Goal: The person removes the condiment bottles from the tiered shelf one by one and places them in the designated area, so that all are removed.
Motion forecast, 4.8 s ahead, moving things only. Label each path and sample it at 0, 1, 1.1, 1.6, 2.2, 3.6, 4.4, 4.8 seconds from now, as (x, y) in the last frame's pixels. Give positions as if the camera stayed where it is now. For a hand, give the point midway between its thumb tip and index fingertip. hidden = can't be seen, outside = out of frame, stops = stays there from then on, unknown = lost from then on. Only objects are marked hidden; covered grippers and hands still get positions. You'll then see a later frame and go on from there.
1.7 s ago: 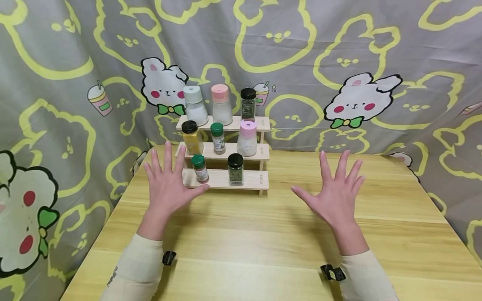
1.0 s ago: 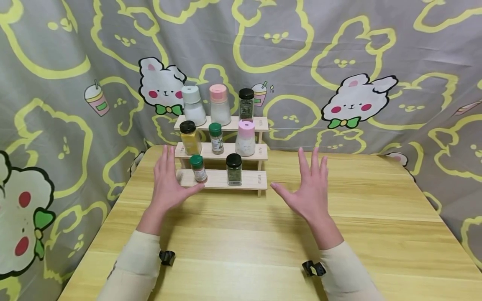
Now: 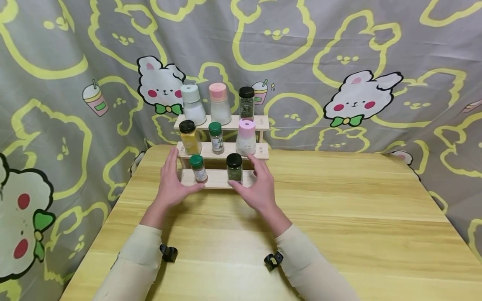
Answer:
black-capped square jar of green herbs: (234, 169) (235, 168) (235, 168) (234, 168) (235, 168) (255, 166) (279, 163) (288, 159)
right hand: (238, 168) (232, 167) (233, 167) (233, 167) (233, 167) (254, 165) (278, 162) (287, 159)

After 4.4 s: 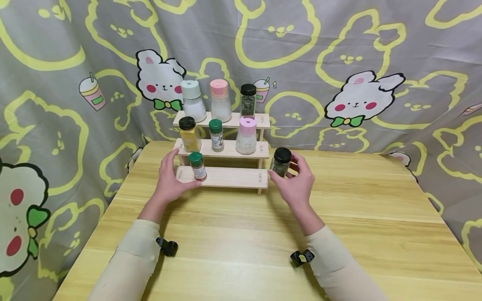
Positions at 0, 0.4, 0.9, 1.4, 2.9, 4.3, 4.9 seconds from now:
black-capped square jar of green herbs: (280, 162) (289, 159) (294, 154) stops
right hand: (279, 162) (288, 159) (294, 154) (297, 153) (298, 154) (302, 159) (294, 163)

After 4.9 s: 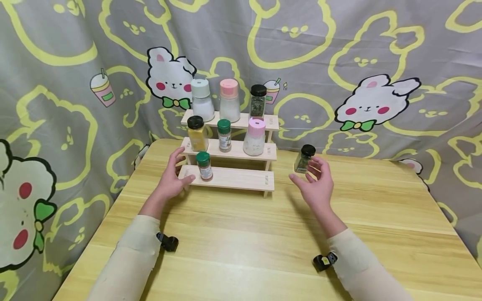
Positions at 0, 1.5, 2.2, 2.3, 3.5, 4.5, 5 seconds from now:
right hand: (303, 167) (255, 171) (233, 166) (230, 166) (205, 163) unknown

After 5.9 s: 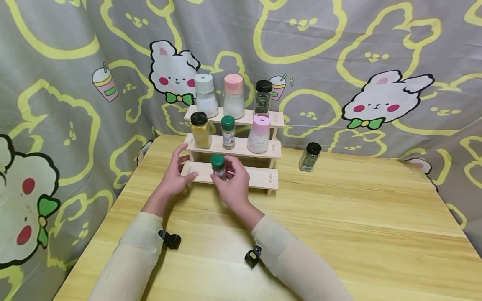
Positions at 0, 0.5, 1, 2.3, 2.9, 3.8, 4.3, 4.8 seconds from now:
green-capped bottle of red spice: (218, 167) (226, 170) (234, 174) (275, 182) (290, 184) (320, 183) (336, 179) (340, 172)
right hand: (215, 167) (223, 171) (231, 175) (272, 184) (289, 185) (320, 185) (334, 180) (339, 171)

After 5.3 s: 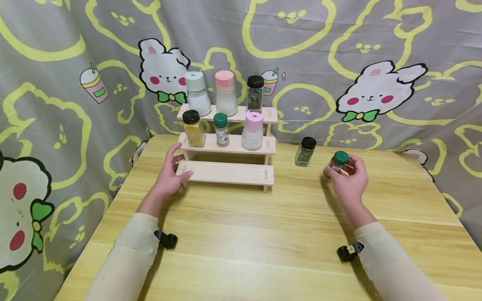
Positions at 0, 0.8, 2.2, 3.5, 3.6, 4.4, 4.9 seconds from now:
green-capped bottle of red spice: (337, 162) (334, 156) stops

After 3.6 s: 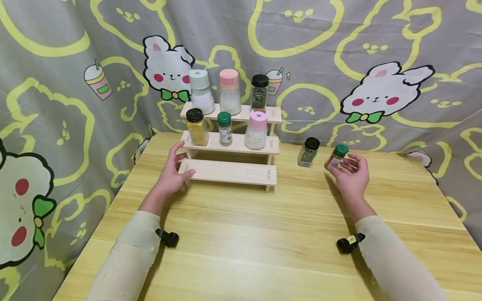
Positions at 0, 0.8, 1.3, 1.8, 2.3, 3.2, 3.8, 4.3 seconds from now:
right hand: (340, 160) (339, 164) (332, 163) (324, 161) (317, 157) (295, 147) (281, 139) (268, 133)

